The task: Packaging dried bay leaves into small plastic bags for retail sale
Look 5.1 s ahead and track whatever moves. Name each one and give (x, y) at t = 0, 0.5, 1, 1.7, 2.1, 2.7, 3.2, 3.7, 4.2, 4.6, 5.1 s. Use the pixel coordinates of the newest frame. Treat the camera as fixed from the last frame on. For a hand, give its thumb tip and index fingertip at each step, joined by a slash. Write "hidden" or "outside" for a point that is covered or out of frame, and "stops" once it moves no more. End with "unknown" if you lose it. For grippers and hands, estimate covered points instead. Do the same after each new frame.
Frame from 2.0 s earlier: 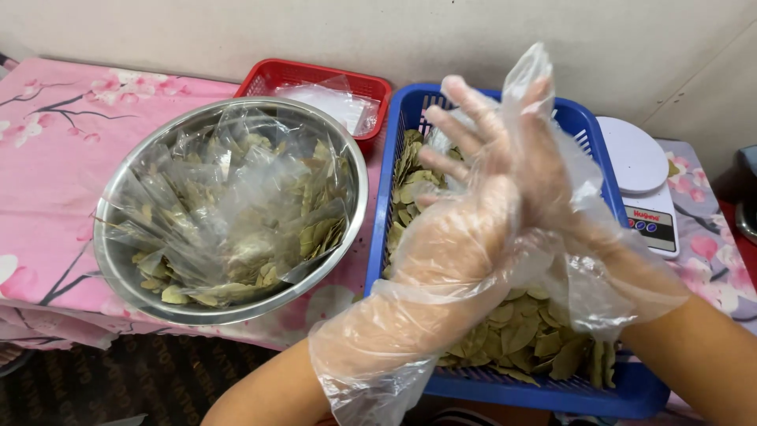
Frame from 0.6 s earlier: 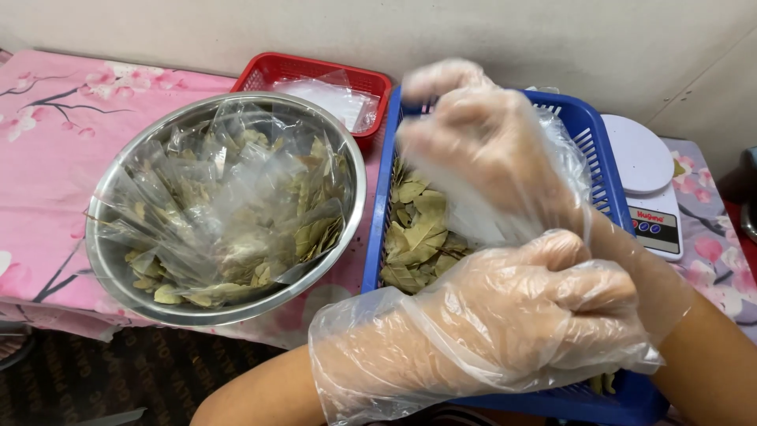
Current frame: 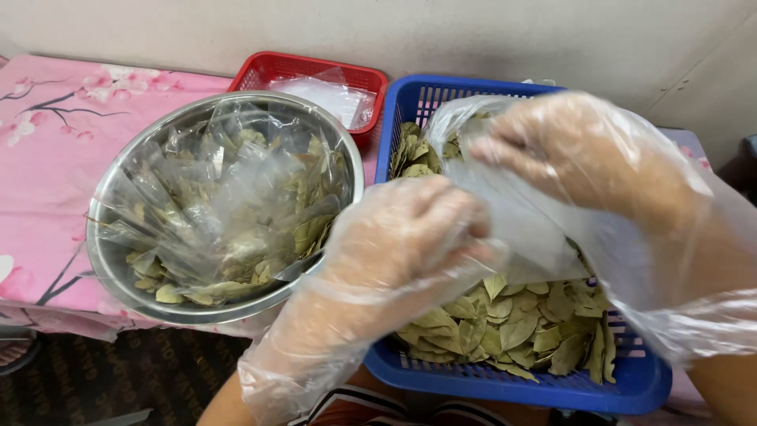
small clear plastic bag: (515, 219) (486, 222) (496, 220) (509, 216) (513, 219) (530, 232) (522, 238) (547, 168) (511, 196) (522, 224) (514, 217)
left hand: (502, 252)/(470, 237) (462, 241)/(451, 216) (478, 221)/(480, 186) (465, 208)/(462, 207) (487, 222)/(477, 198) (520, 242)/(512, 234) (504, 237)/(485, 240) (492, 193)/(451, 183) (533, 225)/(481, 137) (525, 249)/(521, 157) (476, 231)/(468, 183)
right hand: (474, 153)/(513, 163) (538, 263)/(508, 209) (516, 207)/(501, 199) (524, 202)/(550, 197) (521, 232)/(535, 220) (518, 286)/(591, 252) (552, 261)/(531, 245) (571, 172)/(591, 203) (563, 203)/(568, 214) (545, 236)/(568, 239) (558, 249)/(542, 218)

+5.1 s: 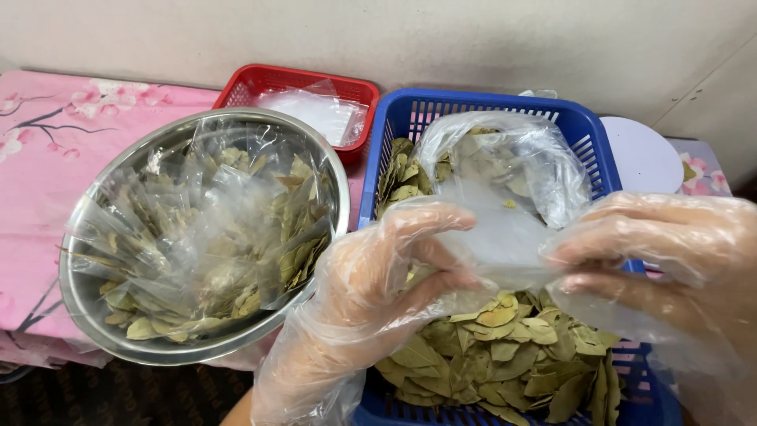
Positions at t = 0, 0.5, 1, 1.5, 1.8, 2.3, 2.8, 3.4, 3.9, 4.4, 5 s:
small clear plastic bag: (515, 254) (509, 272) (502, 261) (503, 251) (493, 250) (488, 247) (493, 252) (497, 231) (498, 282) (502, 288) (501, 298)
left hand: (473, 268)/(462, 222) (482, 283)/(466, 232) (493, 294)/(482, 242) (478, 269)/(486, 242) (480, 266)/(466, 226) (472, 259)/(464, 226) (478, 265)/(472, 229) (461, 253)/(441, 199) (488, 269)/(481, 234) (489, 291)/(470, 287) (489, 290)/(480, 291)
right hand: (565, 290)/(547, 252) (526, 300)/(547, 282) (514, 266)/(534, 266) (529, 270)/(536, 228) (527, 261)/(519, 220) (537, 275)/(510, 243) (513, 290)/(517, 262) (574, 230)/(576, 239) (539, 290)/(545, 245) (517, 302)/(526, 302) (508, 329)/(574, 306)

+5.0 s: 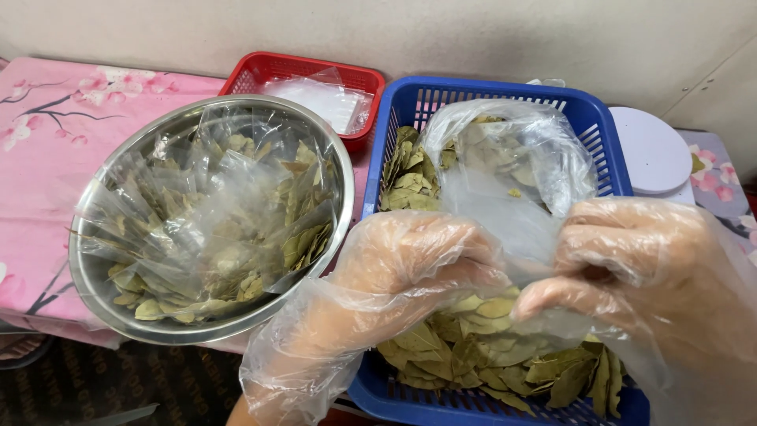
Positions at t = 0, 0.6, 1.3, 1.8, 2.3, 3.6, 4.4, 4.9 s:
small clear plastic bag: (509, 284) (495, 284) (518, 186) (533, 227) (533, 233) (526, 234) (519, 233) (515, 224)
left hand: (497, 275)/(488, 276) (495, 272)/(426, 270) (437, 239)/(378, 135) (505, 247)/(546, 172) (498, 247)/(539, 249) (494, 247)/(506, 261) (492, 241)/(524, 251) (468, 215)/(482, 197)
right hand: (515, 315)/(581, 293) (544, 332)/(505, 233) (621, 157)/(626, 206) (564, 219)/(572, 240) (581, 246)/(596, 175) (529, 241)/(590, 214) (525, 236)/(562, 206) (562, 215)/(580, 178)

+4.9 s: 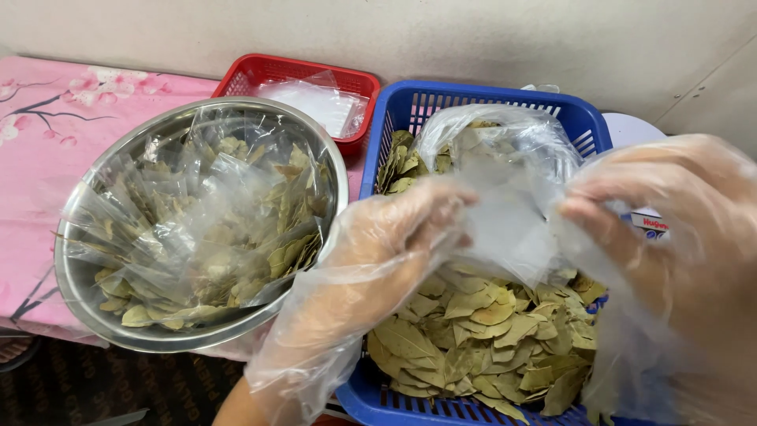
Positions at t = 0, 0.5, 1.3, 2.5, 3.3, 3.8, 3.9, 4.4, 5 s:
small clear plastic bag: (509, 231) (490, 236) (504, 252) (536, 275) (537, 272) (533, 266) (519, 271) (499, 287) (514, 282)
left hand: (461, 222)/(476, 204) (431, 228)/(417, 180) (510, 214)/(491, 197) (529, 275)/(547, 245) (538, 309)/(548, 242) (514, 275)/(510, 264) (494, 265)/(508, 253) (484, 234)/(476, 222) (510, 272)/(495, 250)
right hand: (556, 222)/(574, 186) (559, 245)/(541, 246) (540, 215)/(575, 216) (518, 315)/(618, 271) (531, 380)/(623, 285) (528, 363)/(619, 266) (540, 342)/(584, 241) (596, 314)/(585, 270) (523, 297)/(569, 270)

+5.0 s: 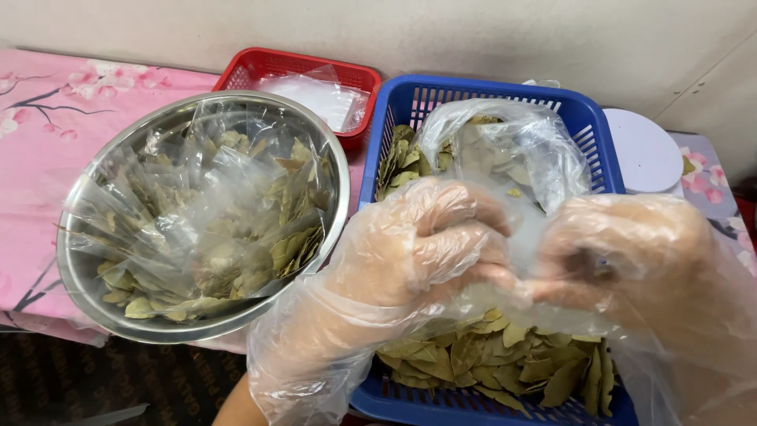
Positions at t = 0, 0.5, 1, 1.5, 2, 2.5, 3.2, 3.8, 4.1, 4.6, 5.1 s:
small clear plastic bag: (515, 278) (516, 272) (498, 276) (523, 324) (455, 278) (446, 285) (424, 272) (428, 259) (440, 257) (446, 264) (446, 271)
handful of dried bay leaves: hidden hidden hidden hidden hidden (528, 341) (565, 253) (576, 255) (570, 250) (516, 257) (487, 254)
left hand: (511, 268)/(495, 246) (507, 259)/(514, 239) (503, 263)/(498, 263) (462, 275)/(493, 298) (471, 211)/(471, 226) (490, 268)/(486, 260) (456, 255)/(464, 261) (490, 272)/(486, 286) (506, 292)/(500, 301) (505, 287)/(500, 290) (489, 280)/(500, 266)
right hand: (523, 292)/(568, 266) (520, 312)/(640, 287) (538, 327)/(550, 235) (535, 305)/(548, 283) (546, 370)/(538, 294) (520, 348)/(499, 317) (582, 265)/(550, 235) (583, 270)/(580, 230) (598, 274)/(569, 234) (536, 270)/(536, 222) (529, 270)/(505, 246)

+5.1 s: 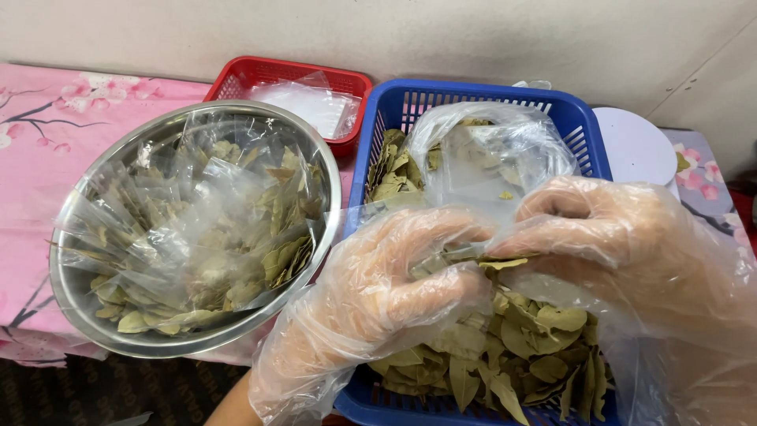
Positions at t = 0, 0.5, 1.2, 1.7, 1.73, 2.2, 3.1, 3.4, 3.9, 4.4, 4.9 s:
small clear plastic bag: (432, 278) (431, 284) (431, 288) (430, 287) (429, 287) (439, 291) (452, 264) (443, 268) (449, 265) (442, 264) (442, 263)
handful of dried bay leaves: (473, 260) (467, 266) (449, 269) (444, 266) (443, 266) (451, 273) (469, 237) (460, 240) (468, 252) (465, 244) (465, 240)
left hand: (476, 286)/(483, 273) (473, 283)/(475, 289) (462, 281)/(468, 277) (459, 277)/(463, 270) (459, 277)/(463, 269) (470, 280)/(468, 277) (455, 266)/(445, 214) (452, 255)/(458, 241) (443, 255)/(443, 235) (435, 229)/(436, 215) (436, 243)/(439, 226)
right hand: (516, 274)/(492, 251) (531, 261)/(532, 252) (529, 249)/(539, 217) (526, 274)/(507, 253) (528, 274)/(506, 256) (525, 274)/(513, 249) (508, 272)/(509, 207) (510, 257)/(511, 244) (540, 252)/(538, 239) (569, 286)/(576, 247) (507, 345)/(510, 340)

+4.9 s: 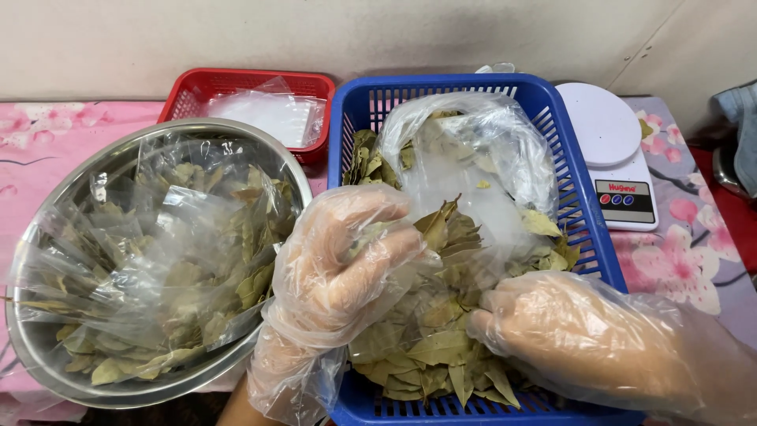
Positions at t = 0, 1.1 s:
small clear plastic bag: (420, 272) (415, 288)
handful of dried bay leaves: (440, 246) (421, 270)
small pinch of dried bay leaves: (485, 325) (439, 212)
left hand: (412, 251)/(412, 235) (417, 257)/(402, 217)
right hand: (498, 333)/(500, 328) (440, 219)/(427, 203)

